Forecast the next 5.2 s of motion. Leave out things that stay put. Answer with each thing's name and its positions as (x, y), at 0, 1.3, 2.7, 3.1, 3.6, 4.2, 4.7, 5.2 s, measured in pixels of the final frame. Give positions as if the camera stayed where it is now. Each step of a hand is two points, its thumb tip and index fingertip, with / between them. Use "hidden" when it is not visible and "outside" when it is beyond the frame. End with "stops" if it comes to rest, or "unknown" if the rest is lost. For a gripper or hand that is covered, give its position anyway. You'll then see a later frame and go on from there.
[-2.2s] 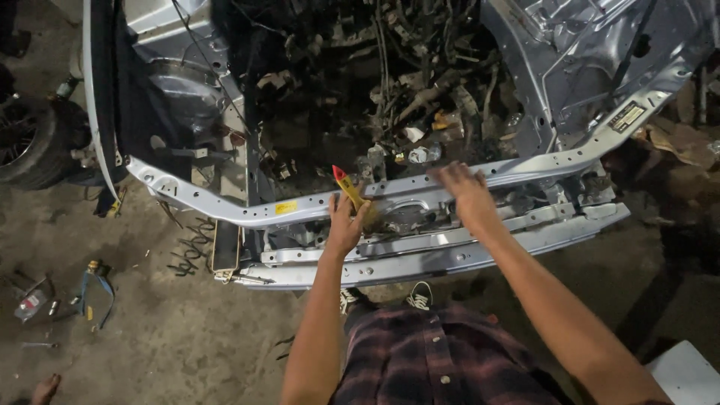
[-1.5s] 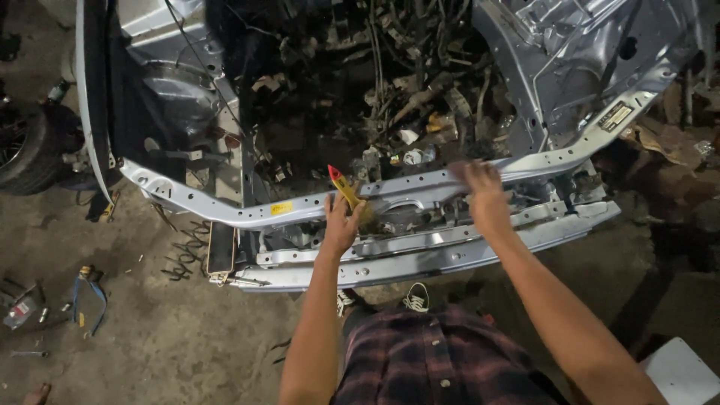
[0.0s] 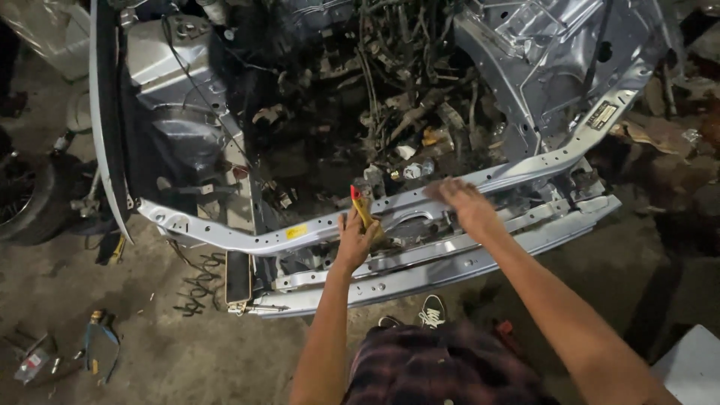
yellow paintbrush with red tip: (363, 213) (463, 188) stops
dark brown sanding pad: (436, 191) (515, 158) (520, 159) (510, 169) (505, 170) (510, 168) (501, 171) (499, 165)
left hand: (378, 223)/(372, 205) (480, 201)/(464, 188) (486, 197)/(474, 188) (487, 196)/(471, 187) (484, 199)/(471, 189) (485, 199)/(466, 184) stops
right hand: (460, 209)/(441, 187) (527, 178)/(515, 158) (537, 181)/(526, 163) (534, 187)/(517, 170) (527, 189)/(502, 168) (536, 187)/(508, 167) (522, 191)/(502, 169) (520, 192)/(503, 168)

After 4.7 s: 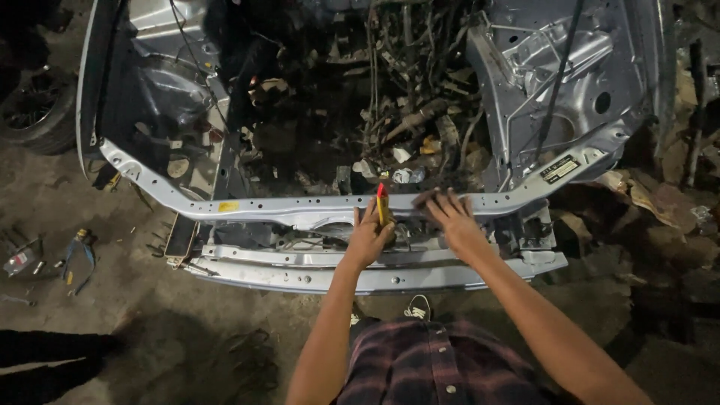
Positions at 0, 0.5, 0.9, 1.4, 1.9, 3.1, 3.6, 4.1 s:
yellow paintbrush with red tip: (382, 209) (382, 209) (382, 210) (335, 211) (303, 216) (272, 214) stops
dark brown sanding pad: (428, 201) (430, 195) (408, 202) (381, 199) (362, 193) (304, 205) (326, 199) (325, 199)
left hand: (394, 225)/(385, 203) (394, 225)/(387, 207) (390, 224)/(388, 208) (340, 228)/(339, 216) (306, 230)/(305, 218) (271, 233)/(277, 216) stops
right hand: (443, 227)/(428, 200) (443, 227)/(432, 199) (427, 224)/(413, 206) (396, 223)/(384, 203) (370, 217)/(365, 190) (328, 224)/(323, 201) (333, 225)/(329, 197) (332, 233)/(324, 207)

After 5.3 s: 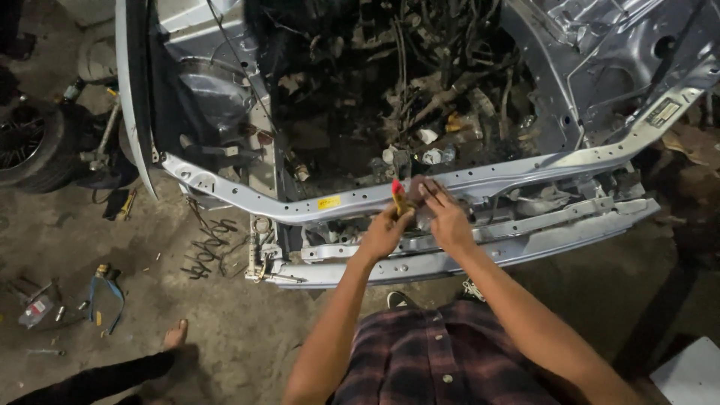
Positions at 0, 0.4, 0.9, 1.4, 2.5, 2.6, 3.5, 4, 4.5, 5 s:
yellow paintbrush with red tip: (401, 202) (393, 199) (405, 195) (456, 195) (440, 187) (451, 181) (494, 172) (564, 158) (630, 142) (663, 132)
dark brown sanding pad: (417, 189) (414, 194) (422, 191) (381, 198) (385, 199) (387, 199) (403, 192) (482, 180) (503, 174) (511, 171)
left hand: (417, 213)/(413, 206) (408, 201)/(413, 204) (420, 205)/(419, 207) (378, 203)/(378, 198) (379, 208)/(383, 196) (380, 209)/(383, 198) (400, 196)/(404, 190) (485, 190)/(488, 178) (499, 179)/(500, 168) (508, 175)/(510, 166)
right hand: (434, 215)/(418, 187) (438, 222)/(417, 201) (422, 226)/(425, 197) (432, 201)/(438, 181) (422, 198)/(426, 184) (429, 190)/(433, 177) (470, 181)/(475, 169) (535, 167)/(539, 158) (604, 150)/(604, 143) (641, 138)/(636, 133)

